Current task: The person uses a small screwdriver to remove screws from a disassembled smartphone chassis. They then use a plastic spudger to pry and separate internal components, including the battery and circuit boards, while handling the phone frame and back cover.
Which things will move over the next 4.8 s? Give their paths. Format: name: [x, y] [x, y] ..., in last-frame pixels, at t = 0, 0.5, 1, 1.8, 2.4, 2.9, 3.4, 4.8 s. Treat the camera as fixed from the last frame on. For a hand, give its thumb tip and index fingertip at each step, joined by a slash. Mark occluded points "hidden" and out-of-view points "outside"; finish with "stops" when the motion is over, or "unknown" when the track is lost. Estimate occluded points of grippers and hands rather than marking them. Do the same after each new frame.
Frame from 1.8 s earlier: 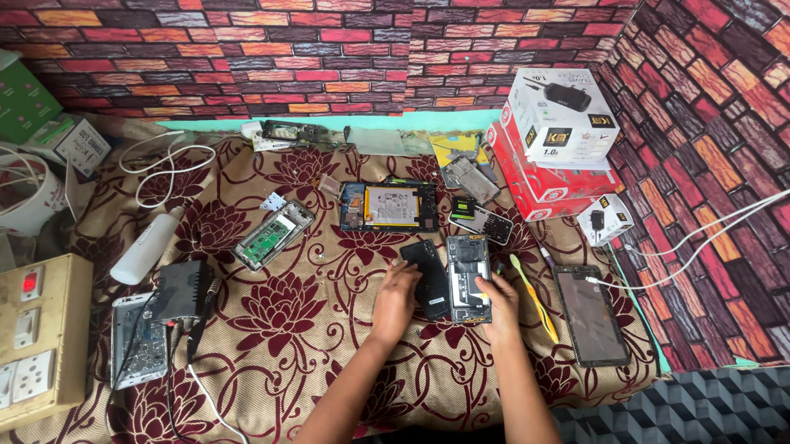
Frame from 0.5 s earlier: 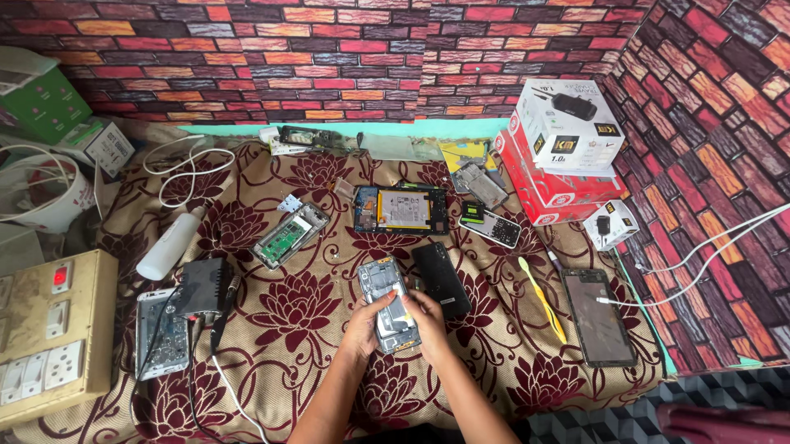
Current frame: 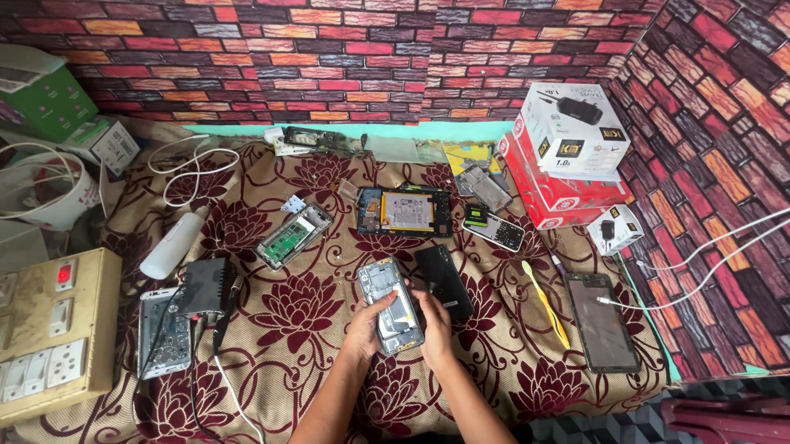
small green-handled screwdriver: hidden hidden [459, 272] [434, 270] [414, 274] [416, 269] [417, 268] [407, 265]
right hand: [427, 296]/[412, 291] [430, 305]/[446, 278] [438, 278]/[493, 262] [419, 279]/[456, 255] [409, 280]/[420, 265] [418, 274]/[430, 259] [413, 275]/[427, 259] [412, 274]/[419, 260]

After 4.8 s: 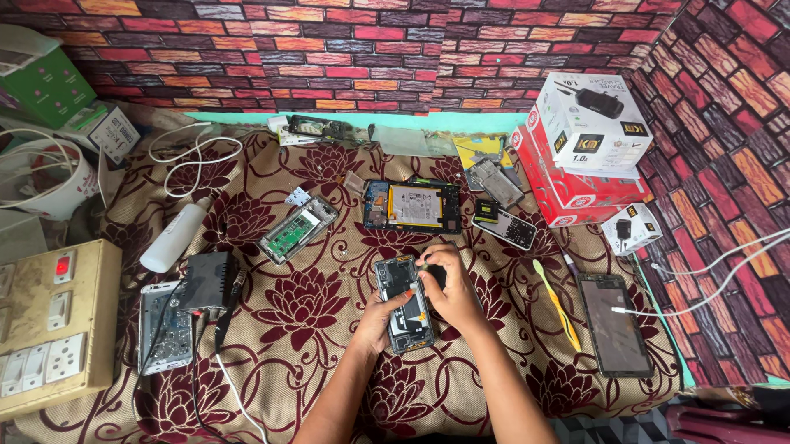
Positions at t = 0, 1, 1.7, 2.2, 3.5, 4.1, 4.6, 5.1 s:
small green-handled screwdriver: [420, 265] [425, 265] [423, 267] [420, 264] [483, 273] [489, 276] stops
right hand: [424, 274]/[433, 261] [422, 274]/[433, 258] [426, 275]/[430, 257] [422, 275]/[430, 258] [465, 282]/[488, 252] [463, 285]/[516, 255] [465, 284]/[511, 255] [461, 286]/[507, 253]

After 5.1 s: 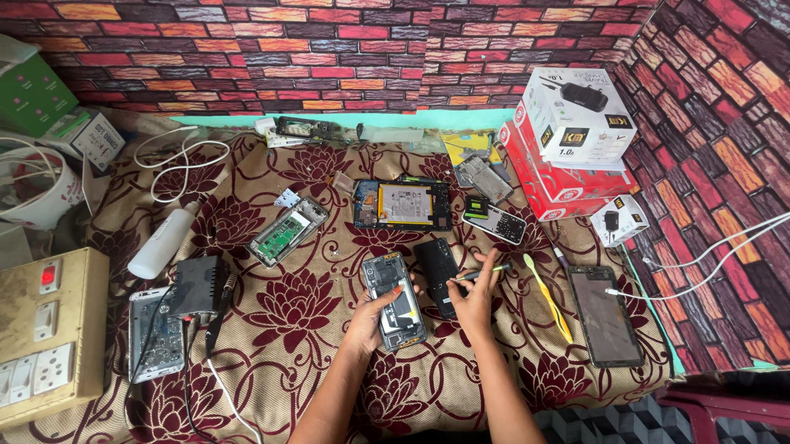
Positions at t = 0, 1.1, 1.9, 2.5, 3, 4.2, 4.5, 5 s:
opened smartphone chassis: [394, 302] [383, 293] [430, 305] [409, 310] stops
small green-handled screwdriver: [481, 273] [439, 280] [448, 237] [455, 231] [453, 253] [432, 257] [418, 263] [403, 256]
left hand: [400, 289]/[406, 275] [383, 281]/[388, 263] [364, 276]/[430, 304] [410, 299]/[416, 286] [407, 299]/[412, 280] [413, 302]/[418, 288] stops
right hand: [451, 282]/[495, 247] [421, 298]/[420, 290] [436, 256]/[433, 256] [435, 242]/[432, 224] [435, 259]/[485, 235] [413, 266]/[453, 243] [408, 268]/[436, 248] [398, 260]/[410, 241]

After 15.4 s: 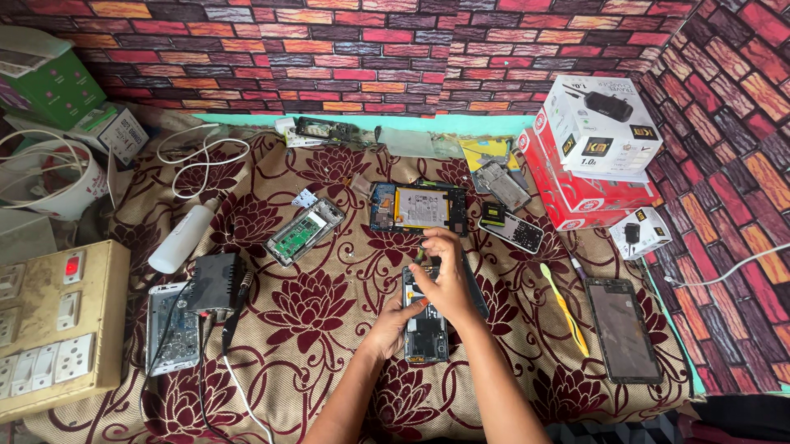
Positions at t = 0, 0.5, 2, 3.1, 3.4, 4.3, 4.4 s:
small green-handled screwdriver: [418, 257] [421, 257] [482, 269] [498, 273] [500, 275] [489, 259] [472, 255]
right hand: [417, 267]/[428, 246] [420, 265]/[427, 245] [474, 266]/[476, 251] [474, 283]/[483, 259] [471, 285]/[489, 256] [469, 271]/[519, 244] [450, 266]/[499, 234]

